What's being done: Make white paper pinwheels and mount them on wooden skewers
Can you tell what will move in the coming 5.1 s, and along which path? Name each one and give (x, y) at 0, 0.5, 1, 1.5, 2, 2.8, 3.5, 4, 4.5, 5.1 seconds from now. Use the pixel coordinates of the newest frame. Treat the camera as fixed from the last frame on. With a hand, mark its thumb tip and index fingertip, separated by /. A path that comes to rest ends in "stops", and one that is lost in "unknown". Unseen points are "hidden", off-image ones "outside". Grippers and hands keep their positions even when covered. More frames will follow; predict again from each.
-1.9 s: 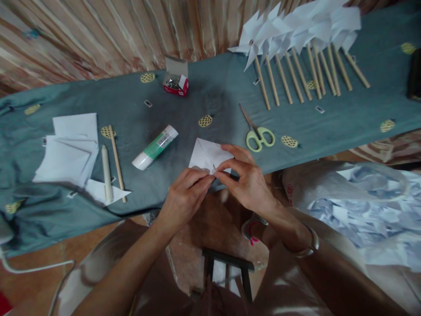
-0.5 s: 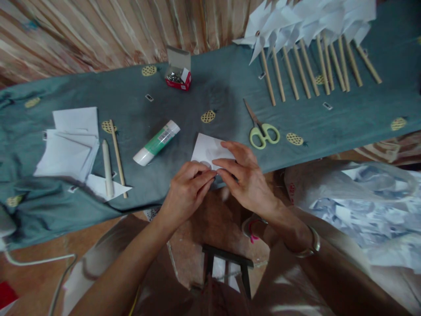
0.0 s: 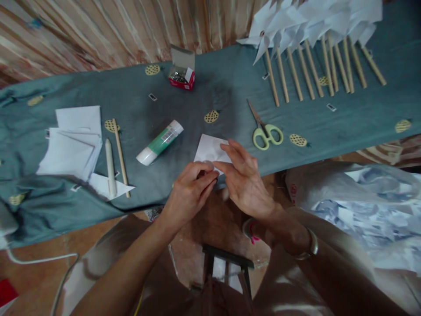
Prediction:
white folded paper pinwheel: (213, 153) (217, 157) (210, 158) (206, 159) (207, 159) (210, 159) (210, 158) (210, 158) (210, 157) (208, 155)
left hand: (214, 180)/(220, 177) (215, 181)/(220, 178) (199, 178)/(205, 170) (211, 185)/(212, 177) (210, 183)/(212, 179) (211, 187)/(218, 178) (212, 188)/(218, 181) stops
right hand: (227, 173)/(212, 168) (238, 163)/(223, 147) (236, 173)/(223, 162) (228, 181)/(219, 171) (228, 182)/(220, 172) (222, 172)/(218, 174) (218, 172)/(217, 171) (217, 172)/(214, 173) (217, 173)/(209, 170) (219, 175)/(206, 173)

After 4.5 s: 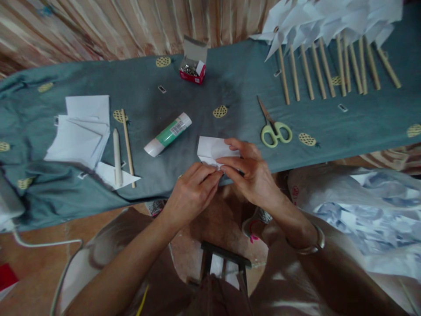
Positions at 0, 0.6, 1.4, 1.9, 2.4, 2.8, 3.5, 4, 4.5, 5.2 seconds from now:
white folded paper pinwheel: (217, 151) (216, 149) (223, 156) (221, 152) (215, 157) stops
left hand: (219, 181)/(225, 175) (218, 180)/(222, 177) (216, 176)/(218, 174) (212, 171)/(216, 167) (213, 180)/(215, 176) (213, 181)/(214, 179) (213, 183)/(215, 179) (208, 182)/(209, 180) (198, 165)/(202, 161) (211, 191)/(217, 185)
right hand: (224, 167)/(216, 165) (226, 170)/(212, 167) (245, 158)/(233, 143) (244, 161)/(233, 146) (234, 178)/(226, 162) (235, 178)/(227, 167) (224, 170)/(223, 172) (222, 168)/(219, 169) (225, 171)/(221, 171) (222, 165)/(218, 168)

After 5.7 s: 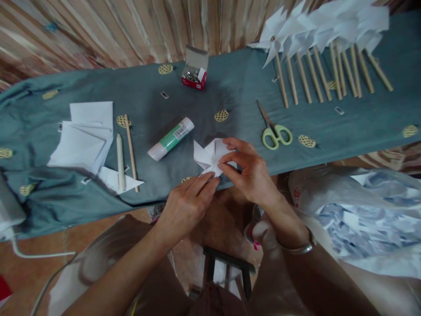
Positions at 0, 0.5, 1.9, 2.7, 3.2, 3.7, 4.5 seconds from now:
left hand: (211, 191)/(217, 182) (211, 190)/(218, 181) (212, 191)/(217, 182) (213, 191)/(217, 183) (199, 180)/(203, 172) (213, 188)/(215, 182) (212, 184)/(214, 180)
right hand: (222, 164)/(220, 168) (221, 162)/(219, 167) (224, 168)/(212, 165) (238, 164)/(225, 143) (237, 158)/(232, 144) (234, 173)/(229, 162) (234, 182)/(227, 175)

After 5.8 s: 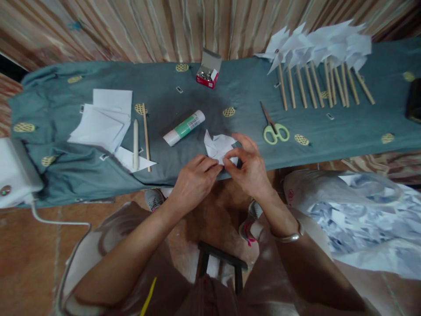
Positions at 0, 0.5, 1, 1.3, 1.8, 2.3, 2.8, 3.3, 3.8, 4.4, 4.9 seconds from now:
right hand: (227, 159)/(225, 162) (224, 159)/(225, 161) (228, 163)/(226, 162) (228, 162)/(226, 162) (226, 162)/(225, 162) (227, 163)/(224, 161) (230, 163)/(220, 156) (228, 165)/(216, 157) (226, 163)/(214, 160) (236, 161)/(223, 149) (230, 147)/(227, 129)

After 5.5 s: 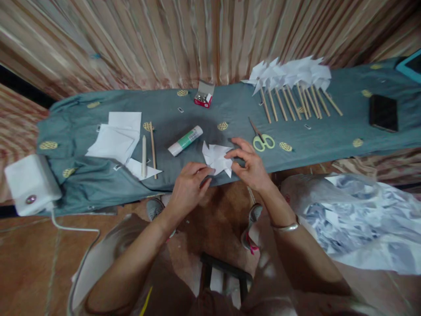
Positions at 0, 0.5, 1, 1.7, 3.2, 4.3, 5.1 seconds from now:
white folded paper pinwheel: (218, 159) (218, 159) (226, 164) (224, 179) (217, 153) stops
green and white glue stick: (187, 140) (187, 140) (187, 140) (187, 140) (187, 139) (219, 146) (245, 138)
white glue stick cap: (174, 149) (174, 149) (174, 149) (174, 149) (174, 148) (199, 158) (194, 162)
left hand: (209, 177)/(214, 171) (206, 168)/(205, 157) (209, 156)/(216, 163) (227, 181)/(225, 173) (186, 148)/(178, 135) (204, 154)/(208, 158) (195, 166)/(199, 157)
right hand: (234, 164)/(225, 159) (225, 169)/(224, 169) (234, 168)/(235, 169) (231, 191)/(230, 189) (224, 147)/(235, 131) (222, 155)/(217, 146) (230, 144)/(235, 143)

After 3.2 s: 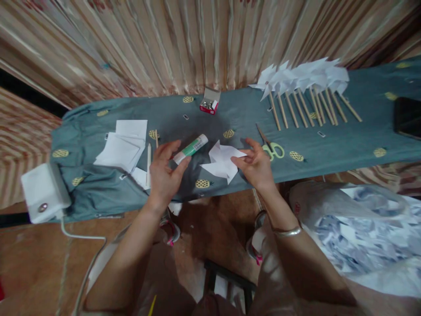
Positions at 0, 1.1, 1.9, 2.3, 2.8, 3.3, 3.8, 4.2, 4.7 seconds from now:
green and white glue stick: (192, 148) (225, 157) (253, 148) (242, 151) (235, 147) (234, 146) (232, 147) (234, 146) (244, 143)
white glue stick cap: (179, 158) (205, 171) (199, 172) stops
left hand: (191, 159)/(184, 145) (210, 169)/(214, 171) (200, 177)/(204, 167) (201, 175)/(203, 164) (225, 187)/(229, 174) stops
right hand: (231, 157)/(242, 140) (228, 171)/(223, 159) (238, 156)/(242, 153) (228, 160)/(234, 156) (222, 158)/(229, 155) (222, 159)/(227, 155) (221, 161)/(226, 156) (222, 160)/(228, 157) (229, 154)/(235, 153)

